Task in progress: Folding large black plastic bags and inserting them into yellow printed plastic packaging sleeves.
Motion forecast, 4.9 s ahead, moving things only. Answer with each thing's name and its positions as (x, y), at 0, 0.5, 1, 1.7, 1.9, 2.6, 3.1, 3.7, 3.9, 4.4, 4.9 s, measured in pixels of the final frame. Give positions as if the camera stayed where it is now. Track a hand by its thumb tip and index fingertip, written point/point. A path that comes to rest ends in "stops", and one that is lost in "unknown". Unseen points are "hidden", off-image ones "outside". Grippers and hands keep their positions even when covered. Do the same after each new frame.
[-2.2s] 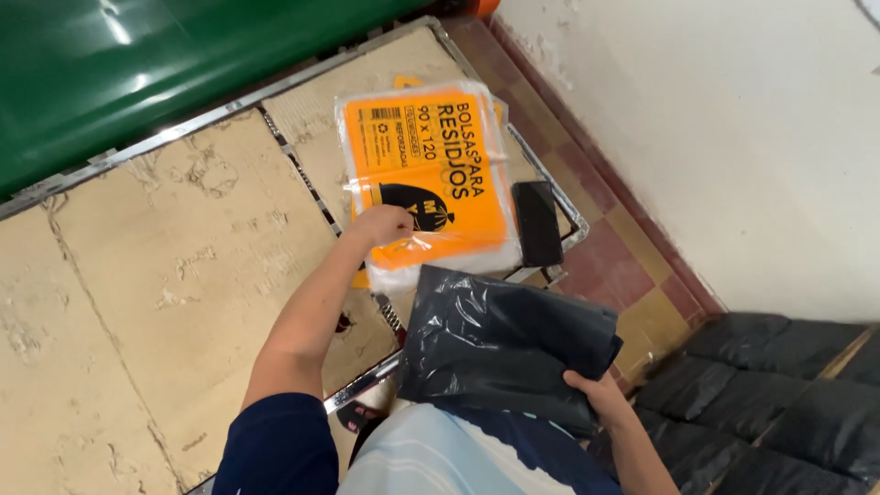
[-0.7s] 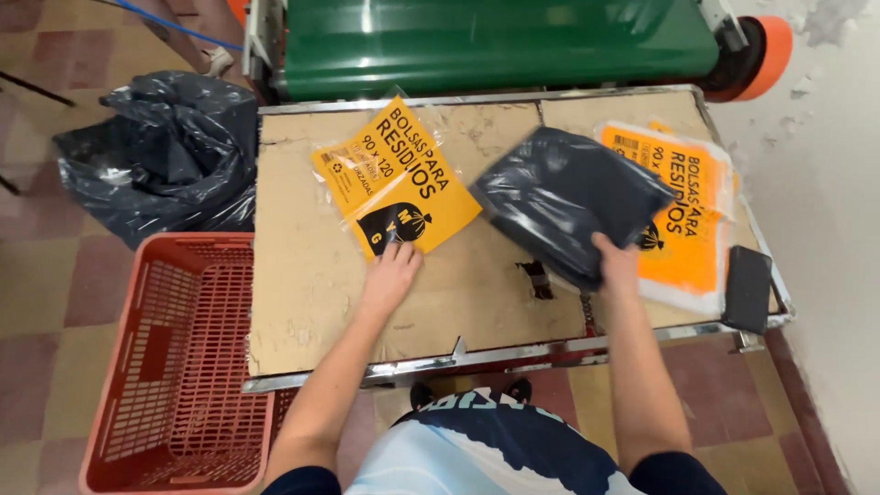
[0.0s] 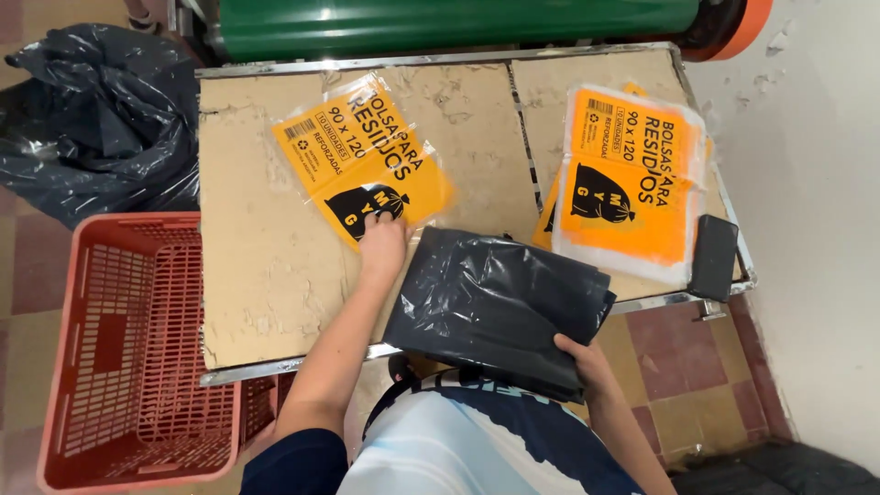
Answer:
folded black plastic bag: (498, 307) (495, 298) (426, 281) (412, 283) (413, 277) (427, 304) (169, 431) hidden hidden hidden hidden
yellow printed packaging sleeve: (363, 162) (361, 164) (347, 163) (332, 169) (321, 170) (401, 248) (285, 311) (142, 402) (172, 377) stops
large black plastic bag: hidden hidden hidden hidden hidden hidden outside outside outside outside (410, 70)
left hand: (410, 232)/(400, 231) (402, 235)/(396, 230) (313, 247)/(309, 247) (322, 276)/(315, 257) (328, 281)/(312, 255) (395, 371)/(384, 352) (229, 439)/(36, 473) (101, 426)/(93, 425) (176, 385)/(180, 386) (255, 196)/(254, 194) (268, 175)/(288, 168)
right hand: (548, 341)/(565, 318) (548, 316)/(556, 298) (471, 335)/(474, 339) (428, 195)/(428, 202) (419, 192)/(420, 197) (491, 290)/(506, 294) (189, 369)/(216, 365) (344, 142)/(335, 150) (427, 100)/(417, 114) (481, 48)/(460, 54) (529, 189)/(515, 185)

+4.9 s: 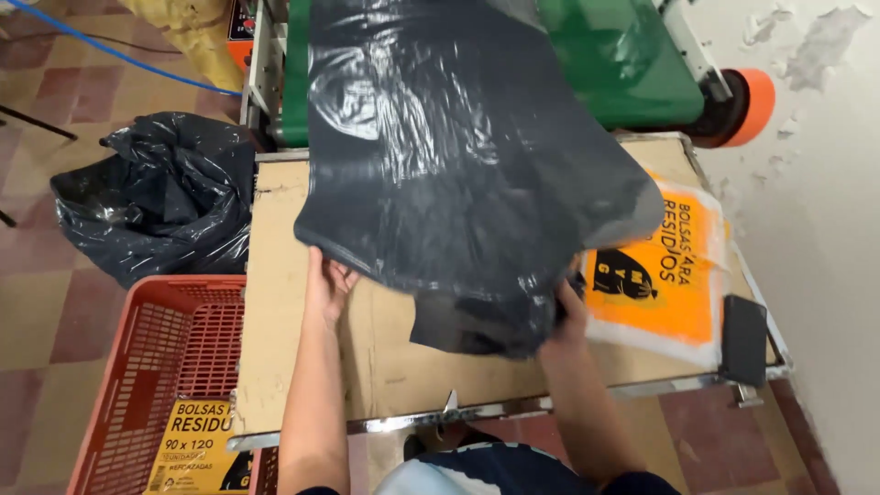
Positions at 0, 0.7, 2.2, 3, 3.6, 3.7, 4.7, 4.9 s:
large black plastic bag: (461, 172) (475, 305) (442, 279) (438, 223) (452, 178) (447, 184) (447, 199) (440, 215)
left hand: (317, 248)/(335, 241) (263, 336)/(270, 329) (359, 343)/(338, 324) (460, 252)/(449, 227) (466, 242)/(450, 211) (462, 242)/(450, 211) (393, 222)/(387, 197) (365, 226)/(357, 199)
right hand: (563, 271)/(550, 266) (665, 168)/(690, 192) (583, 311)/(596, 305) (443, 233)/(444, 203) (541, 132)/(538, 124) (509, 163)/(506, 150) (524, 153)/(533, 143) (553, 187)/(561, 179)

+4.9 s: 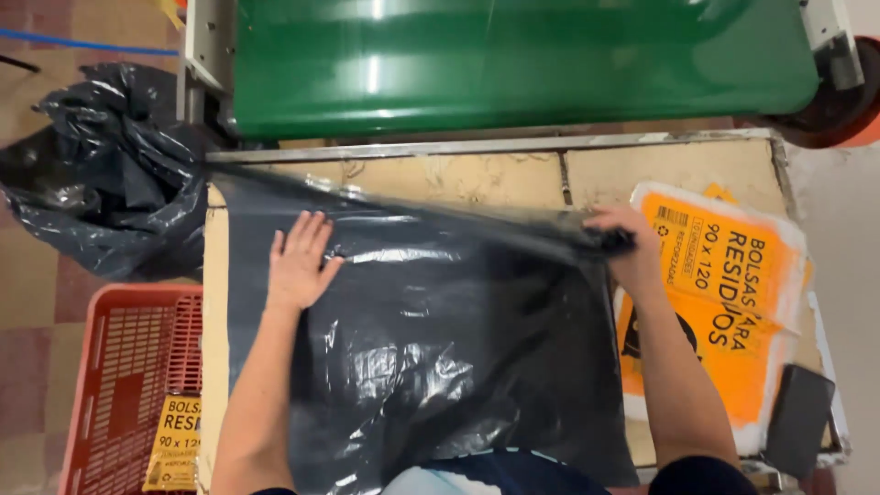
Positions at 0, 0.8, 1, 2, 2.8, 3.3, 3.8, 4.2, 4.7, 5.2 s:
large black plastic bag: (419, 337) (420, 358) (420, 356) (406, 368) (405, 376) (410, 358) (440, 429) (501, 380) (495, 385) outside
left hand: (343, 260)/(332, 224) (348, 256)/(335, 222) (313, 258)/(301, 224) (287, 456)/(264, 434) (416, 361)/(409, 323) (311, 439)/(309, 415) (401, 407)/(401, 425) (404, 373)/(398, 377) (476, 343)/(447, 322) outside
right hand: (585, 235)/(597, 230) (481, 265)/(484, 228) (533, 246)/(543, 213) (554, 434)/(561, 423) (434, 350)/(438, 313) (401, 425)/(398, 383) outside/(412, 489) (504, 461)/(493, 443) outside/(549, 488) outside

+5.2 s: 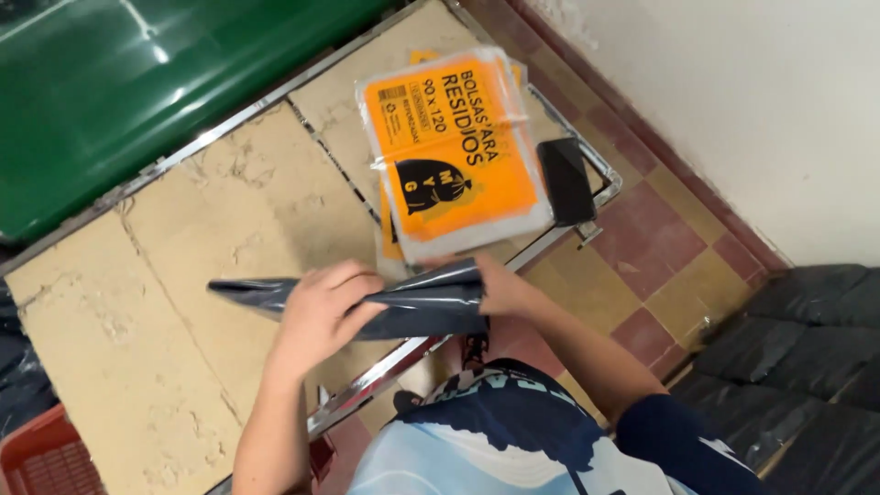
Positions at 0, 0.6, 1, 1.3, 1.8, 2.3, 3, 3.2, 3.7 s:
large black plastic bag: (378, 302) (493, 309) (466, 290) (415, 254) (335, 156) (434, 283) (417, 320) (409, 297) (343, 309)
yellow printed packaging sleeve: (451, 151) (451, 140) (445, 101) (347, 183) (225, 254) (235, 257) (239, 254) (228, 256) (207, 262)
left hand: (384, 297)/(385, 286) (442, 210)/(440, 211) (401, 146)/(403, 151) (320, 252)/(315, 259) (258, 344)/(260, 341) (294, 304)/(289, 305) (295, 302)/(295, 300) (285, 323)/(279, 321) (243, 350)/(247, 351)
right hand: (436, 305)/(436, 254) (554, 308)/(555, 292) (525, 290)/(526, 267) (431, 235)/(435, 214) (358, 177)/(394, 163) (471, 297)/(498, 272) (466, 304)/(475, 274) (454, 290)/(466, 266) (402, 338)/(405, 337)

